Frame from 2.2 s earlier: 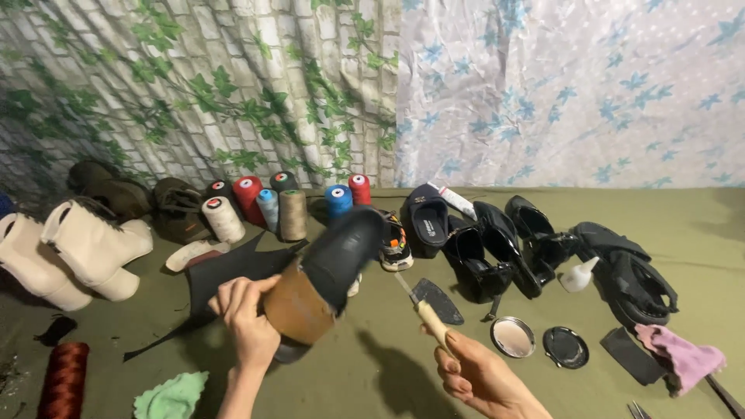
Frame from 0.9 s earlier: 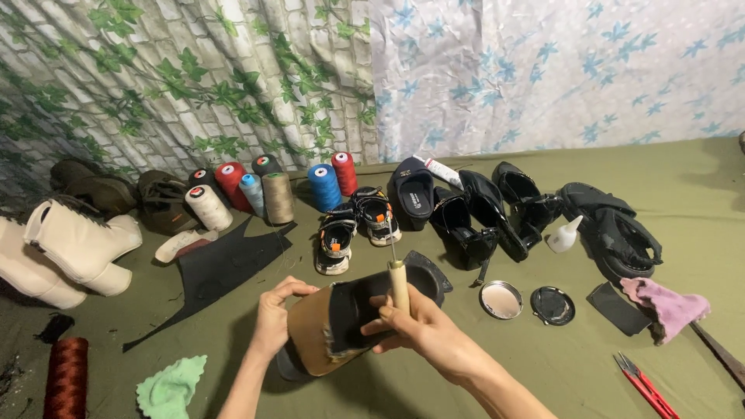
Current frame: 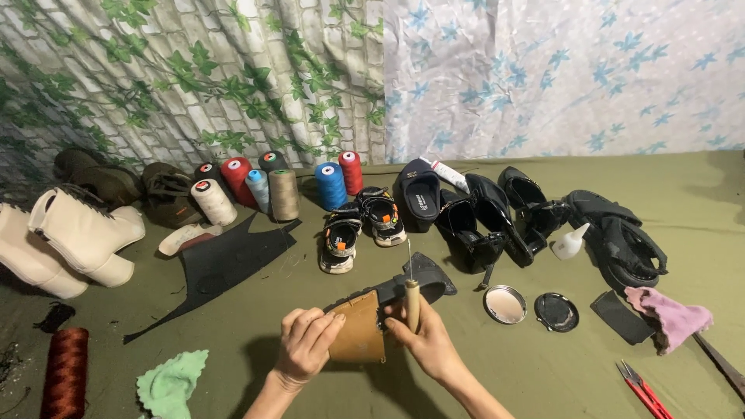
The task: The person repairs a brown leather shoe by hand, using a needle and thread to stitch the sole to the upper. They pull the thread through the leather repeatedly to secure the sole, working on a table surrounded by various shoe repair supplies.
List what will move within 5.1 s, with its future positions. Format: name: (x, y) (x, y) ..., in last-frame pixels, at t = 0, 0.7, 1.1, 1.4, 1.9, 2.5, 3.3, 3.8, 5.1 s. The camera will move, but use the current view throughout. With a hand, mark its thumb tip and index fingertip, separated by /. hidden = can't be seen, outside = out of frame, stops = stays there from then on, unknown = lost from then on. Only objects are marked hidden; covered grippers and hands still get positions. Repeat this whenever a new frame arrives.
black slide sandal with brown leather strap: (367, 317) (371, 319) (370, 333) (369, 334) (370, 337) (367, 335) (366, 337) (367, 336) (366, 330)
stitching awl with wooden handle: (412, 296) (434, 288) (412, 291) (404, 289) (407, 291) (404, 292) (404, 293) (402, 291) (392, 280)
left hand: (328, 321)/(341, 318) (324, 312)/(341, 310) (337, 324)/(352, 324) (332, 344)/(351, 320) (369, 293)/(374, 307) (356, 293)/(369, 292) (356, 313)/(372, 297) (347, 300)/(347, 299) (331, 330)/(349, 299)
right hand: (388, 320)/(390, 302) (411, 316)/(425, 312) (396, 310)/(412, 307) (387, 309)/(407, 308) (389, 315)/(405, 309) (390, 315)/(404, 310) (389, 315)/(405, 312) (389, 311)/(405, 312) (383, 301)/(406, 301)

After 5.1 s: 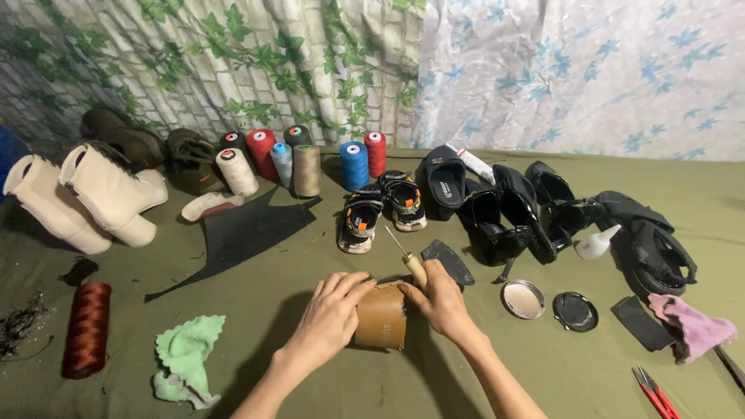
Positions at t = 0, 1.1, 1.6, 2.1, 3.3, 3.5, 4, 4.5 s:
black slide sandal with brown leather strap: (384, 312) (382, 308) (393, 300) (390, 303) (394, 301) (395, 301) (408, 309) (408, 324)
stitching awl with wooden handle: (413, 265) (418, 262) (451, 302) hidden hidden hidden hidden hidden
left hand: (351, 309)/(370, 280) (352, 294)/(364, 286) (354, 295)/(356, 280) (352, 299)/(357, 286) (358, 298)/(362, 287) (358, 298)/(364, 287) (372, 301)/(376, 293) (376, 308)/(383, 303)
right hand: (402, 285)/(426, 287) (406, 280)/(427, 286) (457, 329)/(455, 294) (410, 325)/(402, 304) (413, 342)/(388, 298) (414, 343)/(389, 299) (419, 338)/(399, 301) (414, 332)/(416, 325)

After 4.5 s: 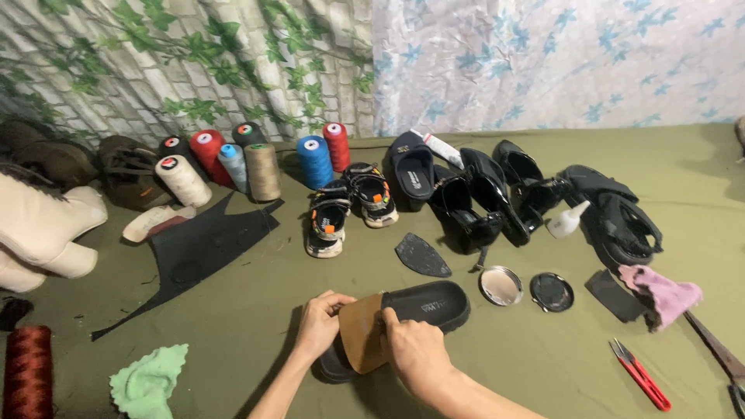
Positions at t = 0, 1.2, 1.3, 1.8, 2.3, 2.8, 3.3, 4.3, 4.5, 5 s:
black slide sandal with brown leather strap: (384, 325) (382, 324) (383, 321) (383, 313) (382, 316) (382, 312) (378, 313) (378, 300) (378, 301) (376, 309)
left hand: (349, 313)/(356, 306) (352, 312)/(358, 302) (353, 312)/(357, 302) (350, 312)/(356, 300) (353, 312)/(356, 301) (352, 310)/(355, 299) (347, 305)/(351, 294) (341, 322)/(356, 311) (341, 315)/(353, 309) (324, 318)/(344, 312)
right hand: (391, 333)/(393, 325) (383, 313)/(377, 312) (385, 309)/(377, 315) (385, 307)/(379, 319) (387, 307)/(389, 320) (395, 321)/(390, 322) (392, 330)/(386, 317) (381, 330)/(384, 315) (384, 331)/(388, 311) (386, 331)/(382, 317)

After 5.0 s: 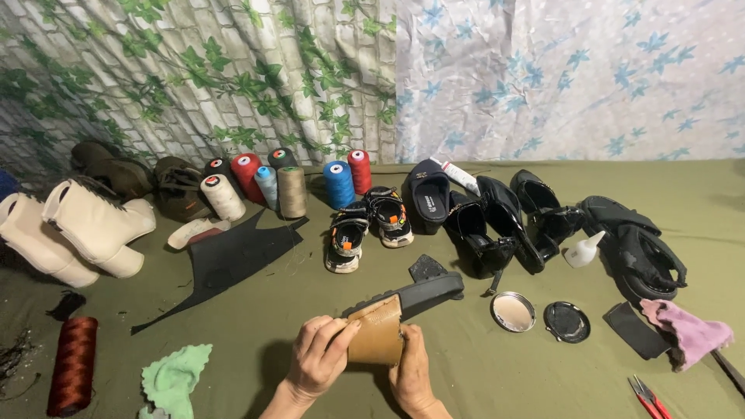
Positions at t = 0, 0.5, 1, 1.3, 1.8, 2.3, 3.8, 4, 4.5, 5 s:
black slide sandal with brown leather strap: (384, 322) (387, 318) (392, 333) (397, 349) (396, 348) (399, 340) (401, 336) (396, 317) (395, 325) (388, 305)
left hand: (336, 327)/(354, 323) (341, 320)/(357, 314) (356, 319)/(362, 310) (368, 329)/(375, 326) (369, 326)/(374, 321) (369, 329)/(375, 321) (369, 322)/(375, 316) (355, 309)/(377, 308) (343, 331)/(368, 323) (338, 300)/(350, 295)
right hand: (397, 350)/(393, 335) (400, 351)/(396, 330) (401, 356)/(403, 340) (411, 364)/(412, 345) (400, 342)/(403, 354) (394, 333)/(402, 347) (426, 370)/(422, 346) (419, 372)/(423, 340) (411, 361)/(415, 359) (407, 328)/(399, 346)

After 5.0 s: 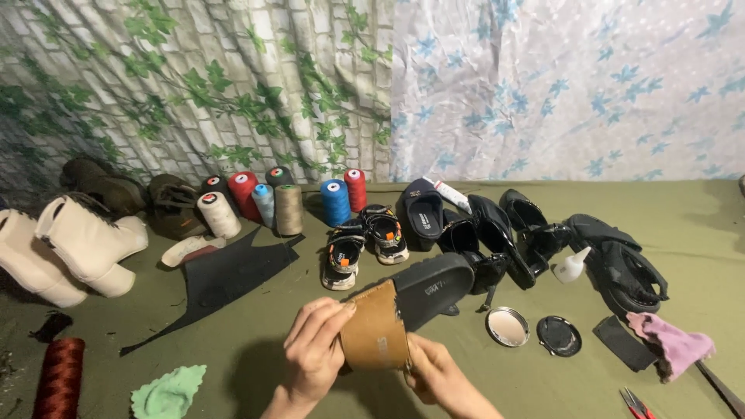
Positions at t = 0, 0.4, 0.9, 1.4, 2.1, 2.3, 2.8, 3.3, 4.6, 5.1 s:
black slide sandal with brown leather strap: (389, 317) (377, 305) (374, 310) (376, 309) (383, 303) (383, 302) (387, 303) (391, 301) (396, 323) (397, 329)
left hand: (340, 312)/(351, 308) (356, 297)/(365, 293) (354, 306)/(365, 304) (355, 310)/(367, 309) (368, 317)/(375, 315) (367, 320)/(374, 318) (371, 315)/(380, 314) (377, 312)/(385, 312) (357, 323)/(361, 312) (362, 327)/(374, 309)
right hand: (405, 341)/(397, 360) (379, 336)/(371, 323) (374, 343)/(373, 340) (393, 351)/(376, 334) (376, 298)/(376, 313) (376, 301)/(376, 315) (382, 301)/(383, 314) (387, 300)/(387, 313) (420, 369)/(411, 341) (433, 349)/(418, 331)

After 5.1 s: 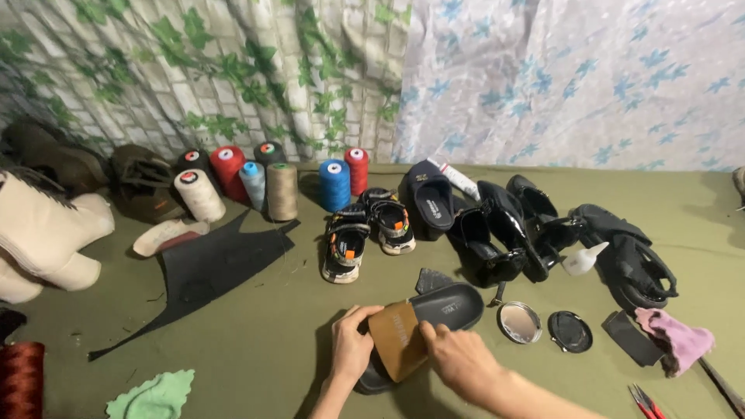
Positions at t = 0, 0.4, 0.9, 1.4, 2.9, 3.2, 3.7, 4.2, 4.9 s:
black slide sandal with brown leather strap: (407, 333) (409, 334) (410, 320) (420, 332) (418, 314) stops
left hand: (369, 330)/(382, 311) (372, 325)/(381, 313) (378, 322)/(382, 312) (386, 324)/(392, 314) (387, 296)/(400, 284) stops
right hand: (445, 353)/(429, 333) (432, 338)/(436, 332) (441, 336)/(434, 323) (454, 365)/(445, 351) (422, 316)/(432, 323) (422, 311)/(422, 323) (425, 320)/(437, 322) (425, 313)/(429, 318) (426, 317)/(434, 324)

